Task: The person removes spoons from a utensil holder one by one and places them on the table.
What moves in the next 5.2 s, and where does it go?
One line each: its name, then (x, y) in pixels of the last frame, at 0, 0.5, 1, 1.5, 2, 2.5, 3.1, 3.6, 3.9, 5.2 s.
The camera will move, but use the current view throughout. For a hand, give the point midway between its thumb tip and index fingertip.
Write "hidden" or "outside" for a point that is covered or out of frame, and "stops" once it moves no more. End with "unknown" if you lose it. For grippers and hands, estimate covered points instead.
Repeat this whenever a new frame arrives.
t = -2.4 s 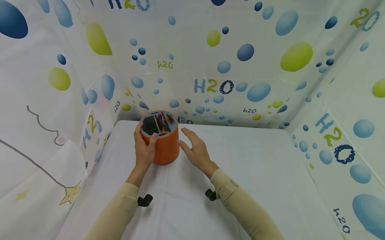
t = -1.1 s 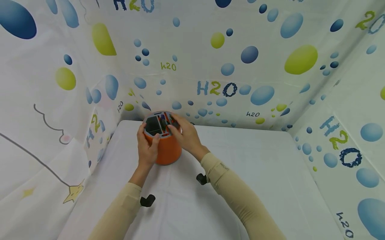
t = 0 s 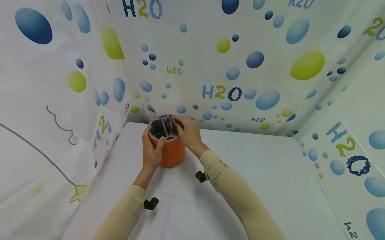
gold spoon with dark green handle: hidden hidden (177, 124) (178, 123) (178, 123) (177, 123) (178, 119) (179, 118) (180, 118) (199, 141)
right hand: (170, 120) (171, 122) (173, 121) (174, 118) (175, 117) (173, 115) (174, 110) (176, 107) (177, 106) (197, 120)

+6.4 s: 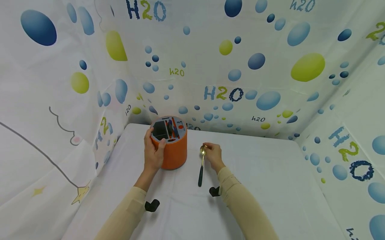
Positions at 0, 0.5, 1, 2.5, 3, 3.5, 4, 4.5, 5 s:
gold spoon with dark green handle: (202, 165) (201, 172) stops
right hand: (199, 147) (198, 153) (198, 153) (197, 154) (198, 154) (197, 150) (193, 145) (189, 142) (187, 137)

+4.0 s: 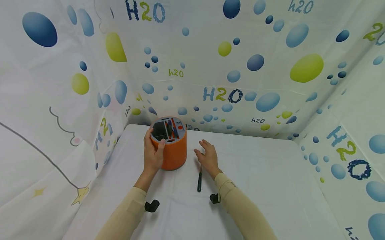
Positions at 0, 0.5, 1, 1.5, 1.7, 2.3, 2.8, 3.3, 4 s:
right hand: (192, 146) (188, 142) (187, 138) (183, 134) (182, 133) (180, 131) (174, 132) (171, 133) (169, 133)

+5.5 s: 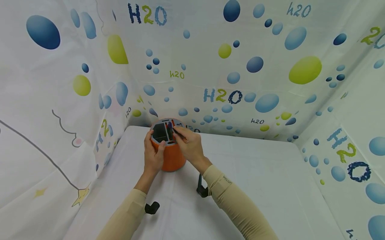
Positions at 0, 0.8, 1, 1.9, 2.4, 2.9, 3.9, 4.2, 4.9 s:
metallic blue spoon: (175, 132) (177, 131) (178, 131) (180, 130) (180, 129) (181, 129) (184, 129) (185, 128) (188, 125)
right hand: (169, 131) (174, 125) (174, 124) (177, 121) (177, 120) (178, 121) (183, 119) (185, 117) (192, 112)

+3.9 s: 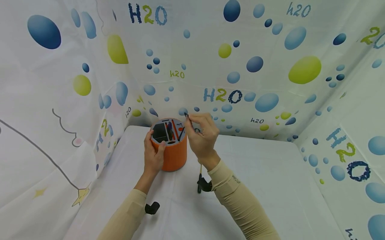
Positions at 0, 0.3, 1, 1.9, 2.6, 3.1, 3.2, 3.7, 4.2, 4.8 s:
metallic blue spoon: (184, 127) (185, 127) (189, 124) (190, 124) (198, 134) (199, 139) (200, 140) (203, 148) (205, 153) (208, 159)
right hand: (183, 118) (186, 116) (192, 111) (194, 111) (198, 115) (199, 119) (199, 120) (202, 127) (204, 130) (206, 136)

